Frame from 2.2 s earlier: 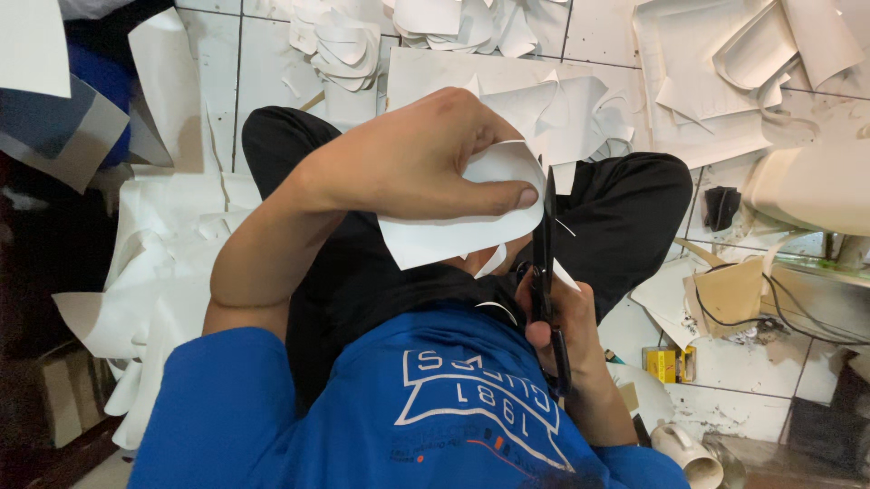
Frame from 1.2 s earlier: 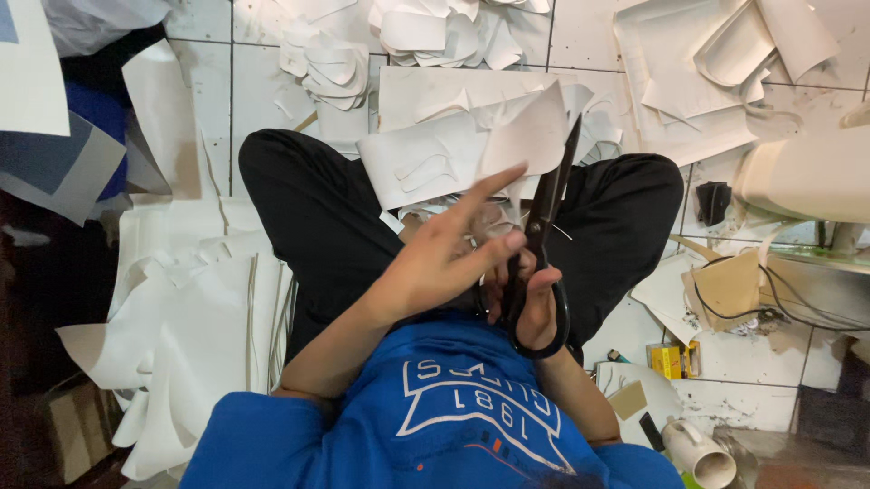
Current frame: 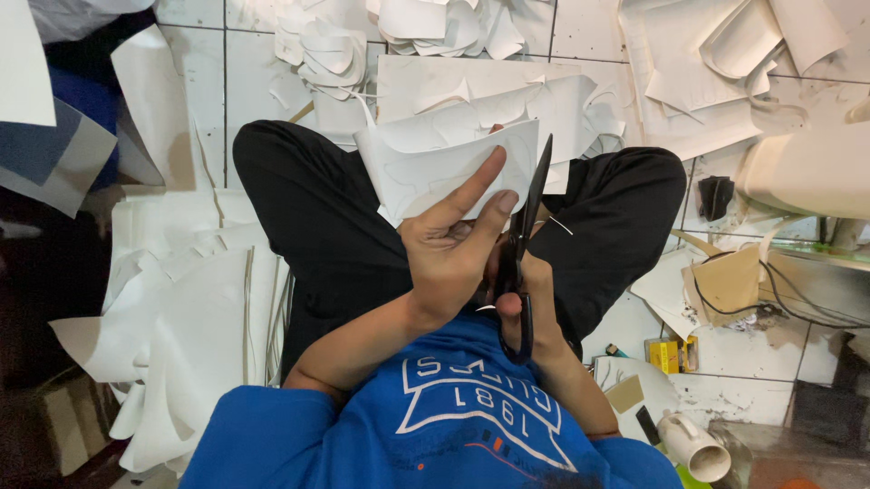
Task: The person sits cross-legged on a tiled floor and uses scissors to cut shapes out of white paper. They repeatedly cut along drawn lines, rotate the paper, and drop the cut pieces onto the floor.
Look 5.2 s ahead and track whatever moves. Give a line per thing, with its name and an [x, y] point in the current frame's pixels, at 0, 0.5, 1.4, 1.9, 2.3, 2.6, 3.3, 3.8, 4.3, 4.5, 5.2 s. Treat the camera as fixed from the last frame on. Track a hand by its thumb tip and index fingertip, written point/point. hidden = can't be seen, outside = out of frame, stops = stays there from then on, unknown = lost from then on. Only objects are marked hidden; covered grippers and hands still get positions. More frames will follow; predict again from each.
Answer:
large black scissors: [518, 242] [525, 245] [533, 244] [523, 250] [524, 250] [527, 257] [531, 261] [530, 264] [531, 263] [539, 262] [553, 248]
small white paper piece: [459, 170] [468, 166] [476, 178] [460, 168] [464, 165] [468, 157] [486, 157] [499, 180] [498, 183] [506, 211] [494, 214]
left hand: [511, 195]/[490, 149] [512, 203]/[500, 156] [515, 215]/[513, 160] [518, 195]/[502, 154] [515, 194]/[505, 134] [517, 193]/[508, 122] [511, 189]/[502, 82] [512, 218]/[521, 112] [514, 221]/[518, 113] [523, 242]/[536, 145] [504, 231]/[524, 138]
right hand: [499, 310]/[480, 281] [511, 316]/[497, 298] [525, 317]/[499, 285] [524, 322]/[495, 293] [522, 323]/[503, 297] [526, 330]/[507, 305] [524, 340]/[511, 312] [525, 338]/[512, 310] [518, 332]/[516, 313] [529, 337]/[496, 292] [532, 317]/[515, 293]

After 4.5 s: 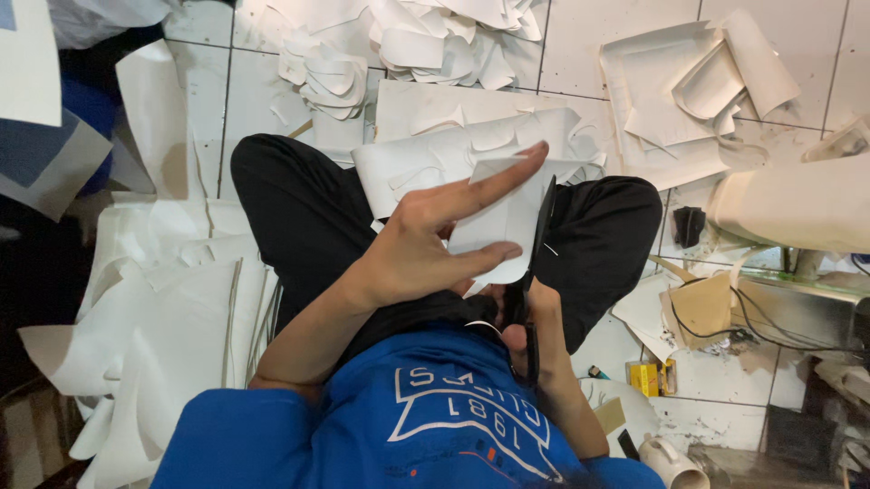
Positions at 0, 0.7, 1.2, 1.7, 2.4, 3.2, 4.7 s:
large black scissors: [529, 272] [541, 260] [654, 203] [519, 247] [511, 249] [513, 251] [519, 260]
small white paper piece: [500, 220] [490, 222] [504, 190] [434, 113] [448, 132] [494, 160] [543, 148]
left hand: [514, 250]/[529, 159] [498, 238]/[518, 154] [434, 185]/[425, 146] [467, 156]/[444, 122] [478, 168]/[450, 134] [516, 194]/[500, 154] [508, 203]/[518, 136]
right hand: [520, 340]/[487, 302] [522, 323]/[504, 305] [554, 211]/[575, 200] [483, 267]/[510, 247] [499, 308]/[478, 256] [512, 319]/[485, 264] [517, 326]/[503, 309]

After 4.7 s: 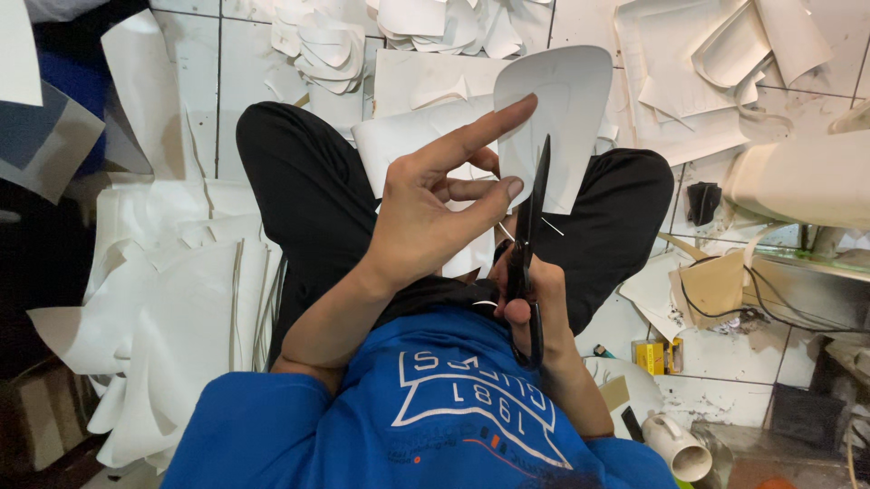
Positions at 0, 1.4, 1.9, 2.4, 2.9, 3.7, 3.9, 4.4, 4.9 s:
large black scissors: [525, 244] [514, 258] [520, 263] [521, 267] [519, 267] [535, 252] [525, 256] stops
small white paper piece: [552, 125] [548, 177] [549, 189] [538, 208] [547, 213] [559, 179] [547, 185] [558, 197] [557, 194]
left hand: [513, 185]/[524, 112] [516, 202]/[534, 127] [524, 214]/[530, 137] [500, 181]/[504, 161] [512, 194]/[510, 176] [532, 225]/[512, 213] [521, 183]/[505, 183] [525, 198]/[510, 199] [524, 201]/[511, 200]
right hand: [521, 315]/[508, 294] [519, 318]/[493, 297] [521, 317]/[501, 299] [554, 330]/[488, 251] [556, 331]/[489, 259] [553, 326]/[500, 298] [559, 332]/[507, 304] [568, 328]/[499, 294] [560, 330]/[507, 297]

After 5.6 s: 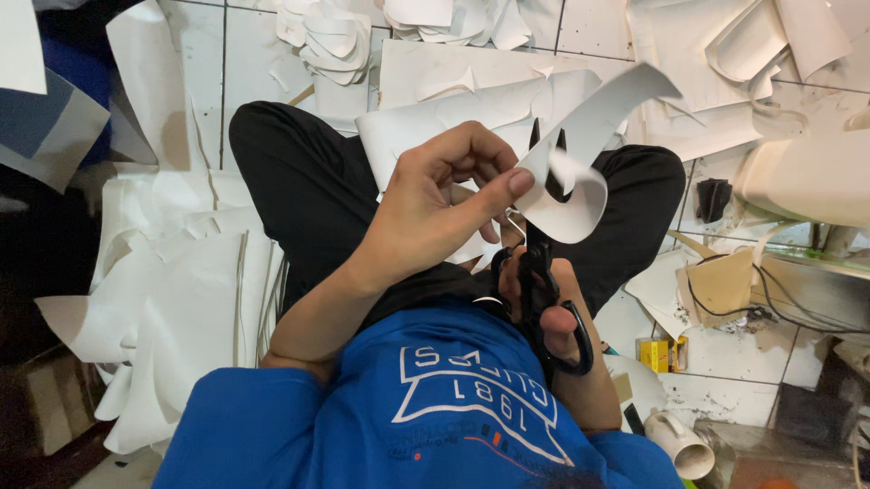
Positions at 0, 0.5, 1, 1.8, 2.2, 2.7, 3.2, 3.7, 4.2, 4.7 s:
large black scissors: [538, 247] [542, 239] [520, 249] [521, 243] [491, 274] [518, 247] [530, 251] stops
small white paper piece: [568, 170] [553, 135] [525, 153] [553, 163] [487, 187] [558, 155] [566, 157] [568, 155] [569, 152] [562, 181]
left hand: [528, 180]/[516, 177] [529, 194]/[508, 197] [527, 132]/[525, 91] [507, 164]/[524, 139] [533, 166]/[525, 158] [513, 178]/[521, 147] [521, 199]/[521, 136] [528, 200]/[522, 138] [527, 197]/[518, 132] [531, 212]/[530, 150]
right hand: [567, 325]/[516, 300] [579, 319]/[517, 305] [565, 330]/[510, 323] [561, 324]/[495, 307] [502, 327]/[489, 298] [557, 325]/[493, 308] [566, 333]/[505, 299] [541, 331]/[507, 306] [517, 320]/[510, 302] [526, 307]/[508, 286]

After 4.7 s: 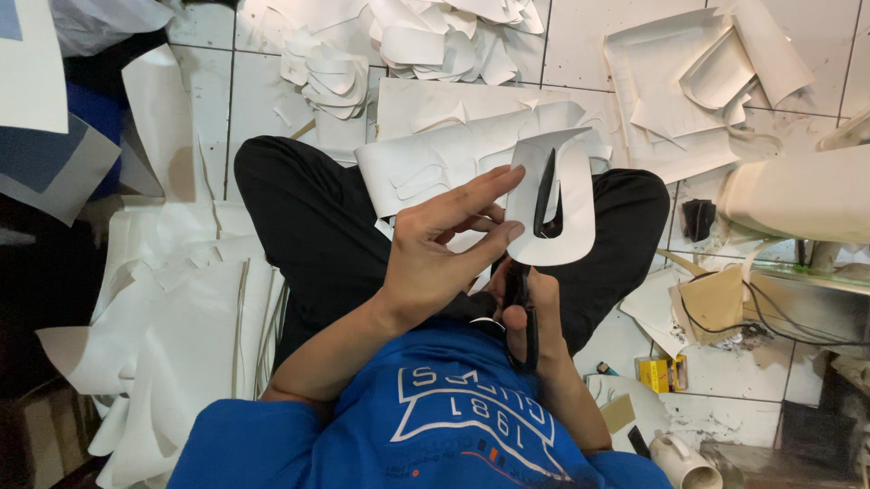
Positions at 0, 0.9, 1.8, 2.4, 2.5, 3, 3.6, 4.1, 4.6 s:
large black scissors: [519, 272] [531, 244] [514, 244] [562, 253] [564, 250] [574, 236] [583, 230] [601, 203] [628, 200]
small white paper piece: [544, 201] [525, 211] [462, 218] [321, 71] [336, 77] stops
white paper sheet with drawn outlines: hidden [430, 168] [430, 168] [430, 168] [430, 168] [430, 168] [449, 178] [449, 190] [471, 181]
left hand: [517, 231]/[512, 175] [500, 238]/[520, 178] [431, 220]/[469, 175] [321, 77]/[289, 56] [352, 108]/[313, 85] [478, 280]/[486, 213] [409, 173]/[421, 170] [435, 191]/[458, 193] [391, 166]/[453, 171]
right hand: [517, 319]/[501, 303] [533, 314]/[501, 301] [509, 301]/[513, 305] [537, 269]/[553, 271] [541, 266]/[558, 267] [546, 257]/[567, 250] [572, 257]/[553, 240] [562, 212]/[560, 207] [537, 212]/[577, 206]

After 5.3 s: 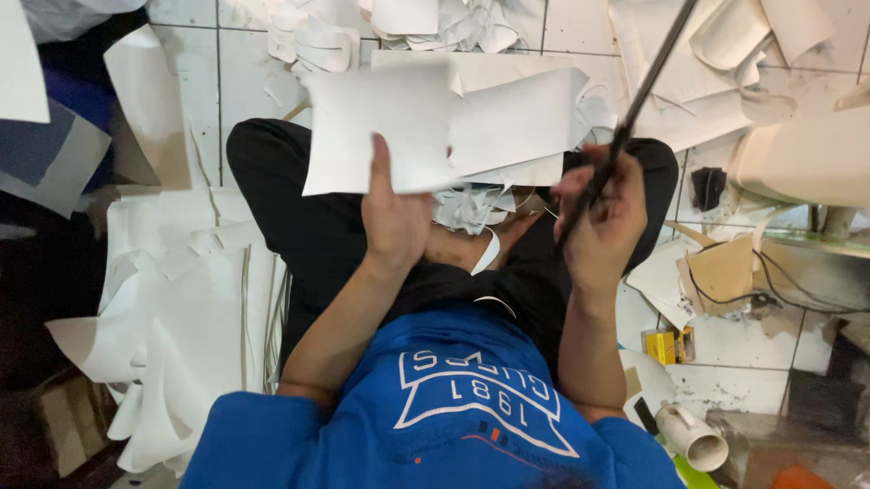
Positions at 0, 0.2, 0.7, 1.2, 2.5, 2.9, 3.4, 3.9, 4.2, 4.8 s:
large black scissors: [614, 147] [530, 231] [512, 247] [514, 243] [525, 239] [522, 236] [529, 229] [529, 228] [540, 228] [541, 229]
white paper sheet with drawn outlines: [381, 129] [370, 97] [415, 149] [429, 153] [441, 143] [445, 157] [451, 164] [453, 158] [467, 175] [462, 172]
left hand: [370, 135]/[404, 106] [431, 110]/[425, 85] [503, 155]/[501, 160] [505, 168]/[503, 172] [533, 178]/[530, 180] [516, 167]/[528, 184] [544, 192]/[520, 164] [541, 195]/[516, 163] [517, 178]/[524, 229] [548, 213]/[526, 205]
right hand: [563, 179]/[591, 150] [504, 279]/[503, 228] [496, 309]/[480, 256] [508, 321]/[486, 267] [502, 307]/[501, 284] [506, 307]/[497, 275] [511, 291]/[498, 275] [509, 292]/[500, 279] [528, 290]/[500, 258] [531, 294]/[503, 272]

